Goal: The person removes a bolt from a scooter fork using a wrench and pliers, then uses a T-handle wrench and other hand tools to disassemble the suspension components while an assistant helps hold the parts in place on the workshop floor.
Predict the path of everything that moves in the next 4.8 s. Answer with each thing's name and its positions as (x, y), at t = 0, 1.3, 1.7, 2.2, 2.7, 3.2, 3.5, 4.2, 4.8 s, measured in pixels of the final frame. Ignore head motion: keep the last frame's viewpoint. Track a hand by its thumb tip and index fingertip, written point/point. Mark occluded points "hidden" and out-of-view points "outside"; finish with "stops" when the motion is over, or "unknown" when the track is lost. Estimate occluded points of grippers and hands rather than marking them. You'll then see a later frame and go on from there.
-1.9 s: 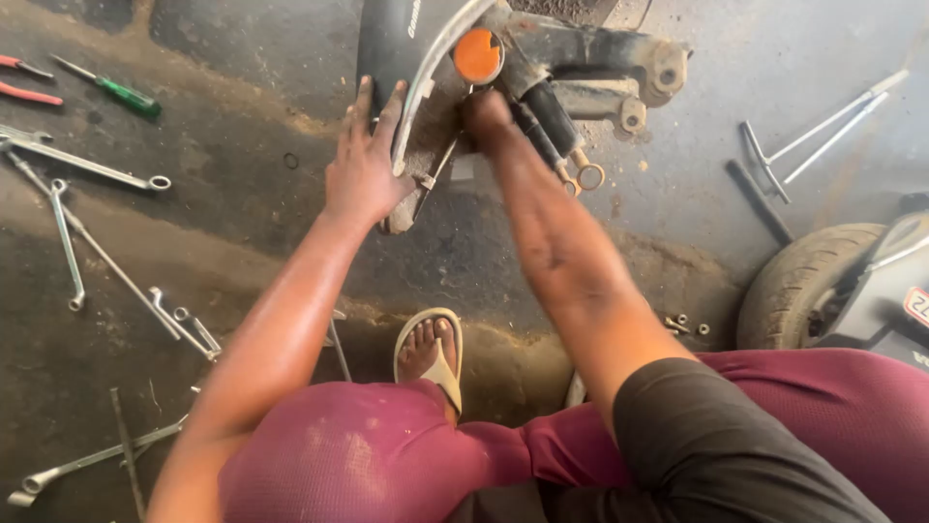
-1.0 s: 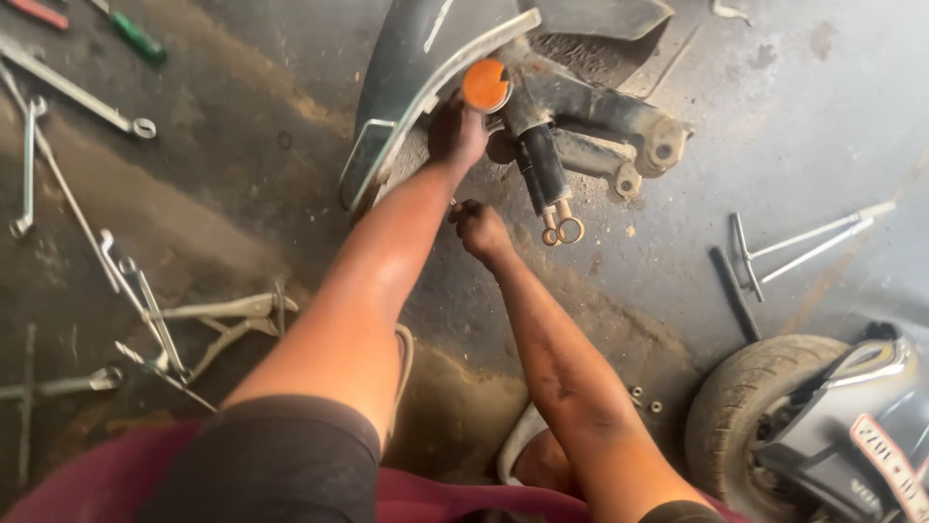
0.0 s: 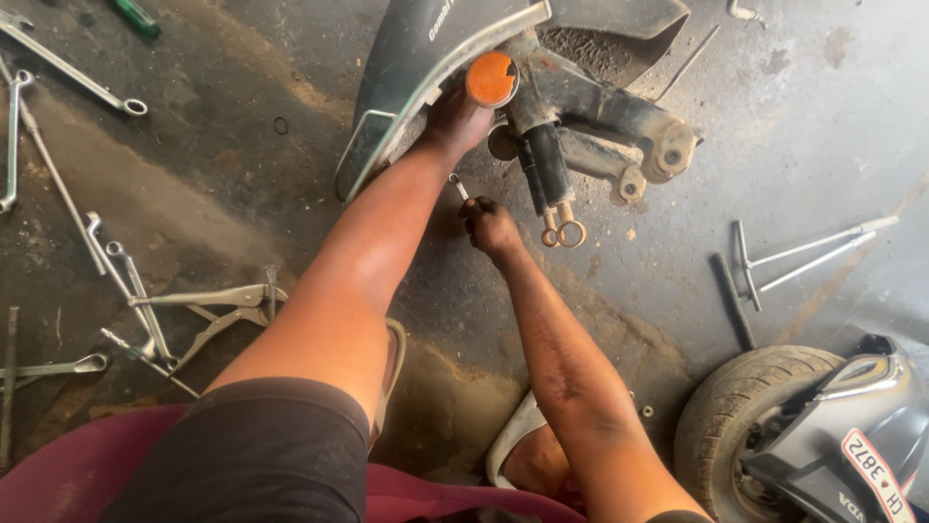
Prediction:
scooter front fork with fender: (508, 92) (508, 92) (508, 92) (508, 92) (508, 92) (508, 92) (485, 136) (515, 131) (543, 127)
small silver ring spanner: (469, 203) (477, 220) (531, 245) (667, 285) stops
T-handle wrench with dark handle: (795, 272) (795, 272) (795, 272) (795, 272) (871, 323) (852, 339) (830, 367) (675, 218) (625, 162)
left hand: (482, 101)/(483, 79) (472, 169)/(457, 152) (463, 324)/(466, 305) (566, 384)/(555, 350) (360, 294)/(292, 238) (339, 233)/(272, 127) (352, 228)/(315, 106) unknown
right hand: (470, 199)/(462, 216) (479, 212)/(475, 216) (512, 246)/(517, 216) (779, 355)/(782, 338) (745, 327)/(753, 306) (836, 330)/(822, 329) (826, 394)/(809, 376) (638, 247)/(647, 197) (609, 155)/(610, 145)

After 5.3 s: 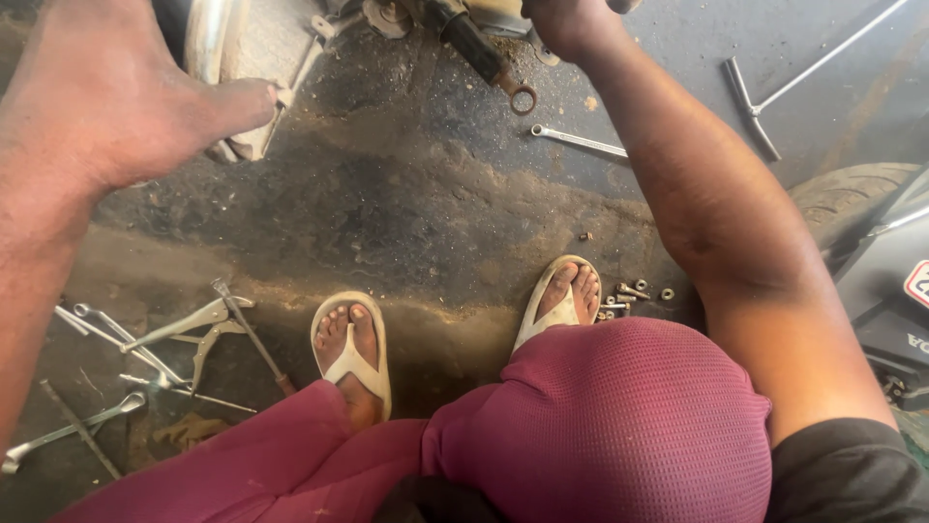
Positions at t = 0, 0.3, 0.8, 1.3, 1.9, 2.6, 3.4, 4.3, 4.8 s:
scooter front fork with fender: (385, 22) (386, 26) (387, 28) (390, 21) (403, 23) (362, 17) (362, 17) hidden hidden
T-handle wrench with dark handle: (519, 18) (520, 16) (497, 70) (517, 23) (521, 43) (500, 62) hidden (483, 56) (509, 4)
left hand: (261, 106)/(206, 35) (262, 107)/outside (264, 116)/outside (261, 117)/outside (273, 138)/outside (482, 128)/(429, 86) (477, 47)/outside unknown
right hand: (534, 3)/(533, 11) (530, 14)/(527, 18) (523, 35)/(522, 27) (529, 22)/(530, 18) (525, 26)/(534, 12) (511, 25)/outside (505, 24)/outside (523, 0)/outside outside

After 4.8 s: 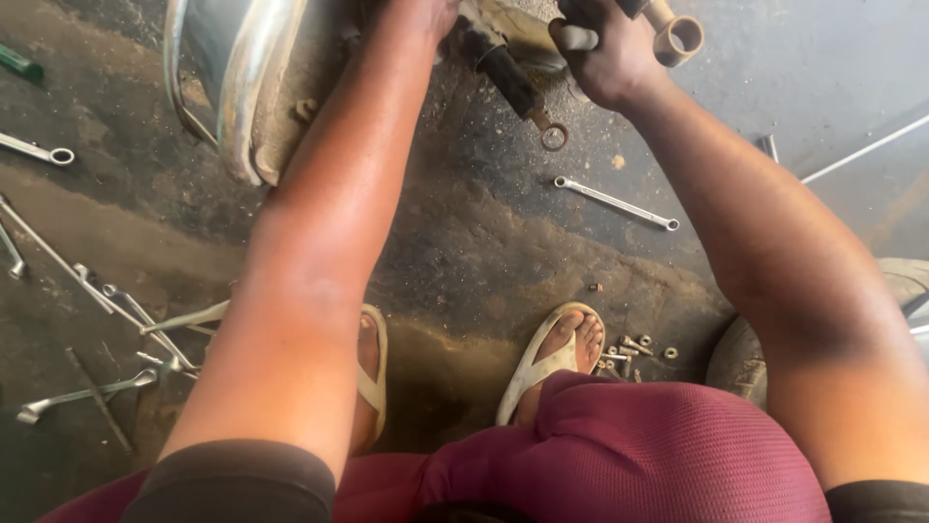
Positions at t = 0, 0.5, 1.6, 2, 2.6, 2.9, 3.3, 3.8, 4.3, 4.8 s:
scooter front fork with fender: hidden (448, 22) outside outside outside outside outside outside (408, 27) (380, 45)
T-handle wrench with dark handle: (573, 35) (575, 16) outside outside outside outside outside outside outside (492, 13)
right hand: (559, 27)/(568, 19) (544, 20)/outside (517, 94)/(524, 16) (531, 71)/(530, 5) (545, 44)/(544, 10) (547, 56)/(545, 12) (543, 77)/(539, 21) (532, 70)/(528, 9) (535, 54)/outside (529, 53)/(524, 24)

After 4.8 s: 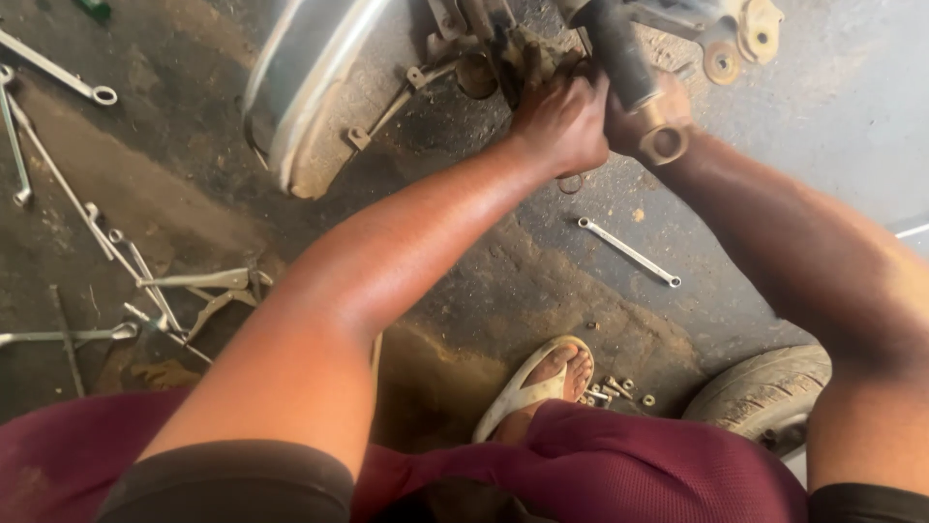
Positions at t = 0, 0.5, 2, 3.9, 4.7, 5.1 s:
scooter front fork with fender: (479, 41) (458, 61) (456, 59) hidden (519, 23) (525, 26)
T-handle wrench with dark handle: (584, 41) hidden hidden (607, 7) stops
left hand: (588, 128)/(598, 64) (561, 146)/(568, 68) (575, 135)/(563, 85) unknown
right hand: (604, 86)/(606, 59) (590, 122)/(593, 95) (546, 157)/(548, 112) (624, 53)/(631, 12) (621, 39)/(631, 7) (614, 68)/(627, 13)

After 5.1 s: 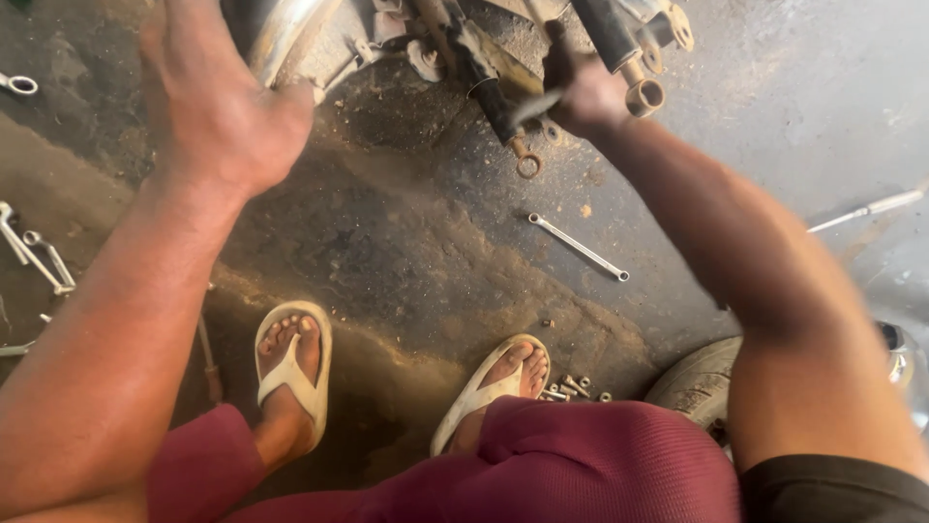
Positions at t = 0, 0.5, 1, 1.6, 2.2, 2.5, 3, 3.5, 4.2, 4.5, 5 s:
scooter front fork with fender: (443, 36) (446, 39) (443, 39) (445, 37) (438, 33) (439, 33) (449, 46) (439, 45) (440, 17) stops
T-handle wrench with dark handle: (537, 20) (540, 24) (544, 23) (543, 18) outside (541, 7) (521, 21) (526, 26) (539, 24) stops
left hand: (298, 71)/outside (295, 87)/outside (285, 79)/outside (282, 88)/outside (275, 92)/(214, 9) (271, 86)/outside (286, 82)/outside (447, 153)/(434, 101) outside outside outside
right hand: (548, 77)/(555, 23) (566, 86)/(563, 24) (561, 71)/(563, 46) (555, 65)/(560, 36) (569, 64)/(563, 45) (554, 59)/(568, 26) (545, 97)/(547, 29) (550, 91)/(553, 33) (553, 82)/(560, 53) (549, 77)/(561, 45) (550, 88)/(558, 42)

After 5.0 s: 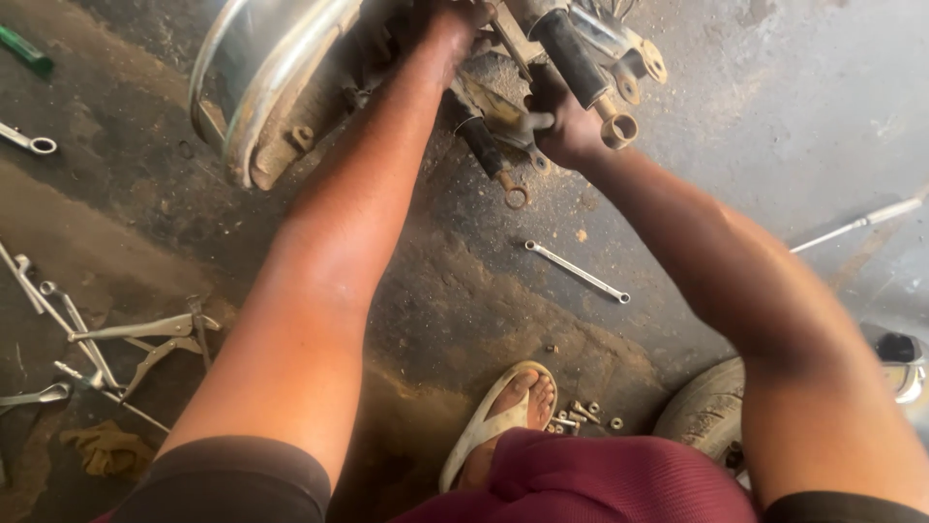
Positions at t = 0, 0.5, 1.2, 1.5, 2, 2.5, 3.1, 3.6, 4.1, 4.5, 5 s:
scooter front fork with fender: (421, 46) (426, 42) (431, 39) (429, 42) (443, 15) (437, 19) (445, 25) (438, 24) (439, 26) (434, 17) (446, 23)
T-handle wrench with dark handle: (512, 48) (520, 50) (514, 50) (520, 42) (510, 30) (503, 39) (511, 40) (507, 40) (507, 44) (504, 31) (513, 32)
left hand: (489, 1)/(491, 1) outside (491, 3)/outside (491, 5)/outside outside outside outside outside outside outside outside
right hand: (531, 106)/(537, 62) (550, 98)/(541, 61) (549, 101)/(539, 58) (537, 99)/(541, 65) (530, 104)/(536, 70) (547, 105)/(540, 77) (534, 111)/(535, 89) (540, 91)/(532, 76) (541, 112)/(541, 91) (544, 106)/(545, 83) (538, 87)/(535, 72)

